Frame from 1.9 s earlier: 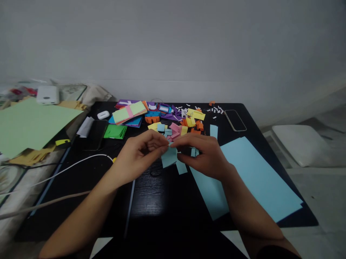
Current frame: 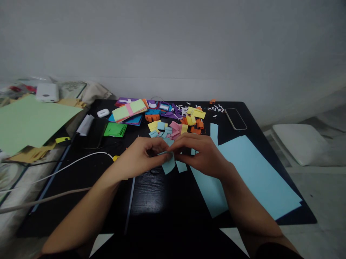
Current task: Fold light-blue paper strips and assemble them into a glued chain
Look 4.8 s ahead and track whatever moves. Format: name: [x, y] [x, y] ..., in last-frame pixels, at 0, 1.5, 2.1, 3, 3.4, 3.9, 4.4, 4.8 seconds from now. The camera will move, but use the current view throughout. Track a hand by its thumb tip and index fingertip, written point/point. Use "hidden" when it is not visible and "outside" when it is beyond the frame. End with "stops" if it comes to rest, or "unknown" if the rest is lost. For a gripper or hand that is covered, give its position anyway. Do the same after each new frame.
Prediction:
folded light-blue paper piece: [169, 159] [170, 137] [168, 138] [166, 141] stops
left hand: [172, 155]/[168, 158] [163, 141]/[162, 131] [162, 143]/[166, 135] [161, 142]/[168, 142] [164, 138]/[167, 137] [161, 142]/[164, 136] [163, 146]/[170, 138] [163, 143]/[173, 138]
right hand: [173, 154]/[168, 153] [183, 144]/[174, 137] [173, 139]/[173, 143] [173, 140]/[170, 133] [173, 140]/[168, 133] [172, 140]/[169, 132] [172, 139]/[172, 137] [171, 138]/[172, 133]

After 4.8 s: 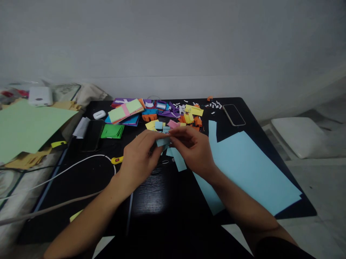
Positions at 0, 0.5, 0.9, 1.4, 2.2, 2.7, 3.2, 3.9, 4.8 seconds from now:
left hand: [160, 143]/[169, 137] [160, 144]/[171, 141] [161, 140]/[166, 138] [160, 140]/[164, 137] [160, 144]/[165, 138] [160, 141]/[161, 139] [160, 143]/[166, 139] [159, 145]/[163, 139] [158, 139]/[161, 138]
right hand: [168, 138]/[169, 133] [168, 138]/[173, 134] [167, 139]/[169, 132] [168, 139]/[170, 135] [169, 141]/[169, 136] [166, 145]/[169, 137] [167, 144]/[167, 138] [172, 142]/[166, 142] [170, 140]/[166, 136]

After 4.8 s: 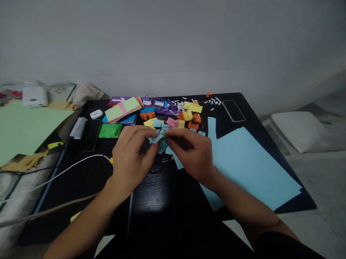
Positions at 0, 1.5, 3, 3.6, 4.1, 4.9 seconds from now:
folded light-blue paper piece: [159, 141] [159, 144] [159, 146] [159, 145] [161, 134] [162, 132]
left hand: [155, 137]/[159, 137] [158, 139]/[164, 138] [159, 145]/[163, 138] [158, 144]/[161, 138] [171, 145]/[157, 123] [159, 143]/[159, 125]

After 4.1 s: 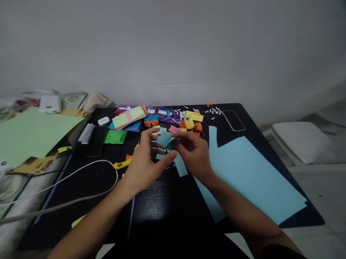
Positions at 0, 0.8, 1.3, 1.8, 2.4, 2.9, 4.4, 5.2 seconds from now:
folded light-blue paper piece: [165, 141] [166, 139] [168, 142] [167, 140] [169, 143] [166, 143] [165, 150] [165, 145]
left hand: [174, 152]/[161, 131] [162, 150]/[164, 133] [161, 150]/[167, 145] [165, 148]/[165, 148] [167, 148]/[158, 137] [165, 144]/[164, 146] [155, 144]/[164, 143] [170, 145]/[167, 153]
right hand: [173, 141]/[171, 138] [170, 144]/[172, 145] [173, 147]/[170, 144] [171, 145]/[174, 141] [170, 145]/[173, 143] [173, 147]/[170, 141] [169, 149]/[170, 138] [170, 147]/[172, 144]

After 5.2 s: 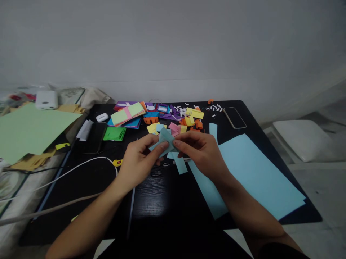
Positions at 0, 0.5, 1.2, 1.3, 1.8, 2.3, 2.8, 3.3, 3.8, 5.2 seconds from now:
folded light-blue paper piece: [164, 142] [165, 141] [165, 141] [165, 141] [165, 142] [164, 142] [165, 141] [159, 149] [166, 138] [169, 145]
left hand: [170, 143]/[166, 150] [168, 142]/[166, 151] [167, 142]/[166, 150] [166, 143]/[165, 151] [166, 143]/[165, 151] [165, 141]/[164, 150] [162, 139]/[164, 147] [139, 120]/[142, 126] [165, 142]/[162, 143] [164, 147]/[169, 144]
right hand: [170, 144]/[172, 141] [169, 143]/[172, 141] [166, 149]/[172, 145] [165, 149]/[172, 145] [166, 150]/[168, 146] [163, 149]/[167, 151] [162, 152]/[169, 156] [159, 153]/[168, 161] [165, 144]/[168, 146] [172, 140]/[183, 133]

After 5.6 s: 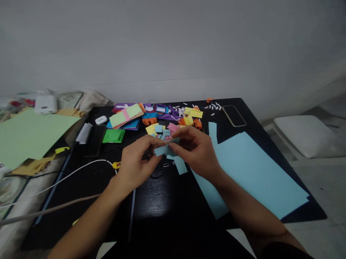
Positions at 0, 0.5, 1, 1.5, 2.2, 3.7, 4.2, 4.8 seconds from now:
left hand: [163, 150]/[165, 147] [162, 151]/[166, 148] [163, 150]/[168, 148] [158, 147]/[162, 144] [160, 143]/[160, 141] [162, 143]/[161, 141] [163, 143]/[158, 140] [160, 142]/[157, 139]
right hand: [167, 145]/[172, 137] [165, 146]/[172, 142] [167, 146]/[170, 142] [165, 144]/[170, 137] [162, 150]/[169, 139] [163, 147]/[168, 138] [162, 150]/[166, 136] [161, 147]/[168, 137]

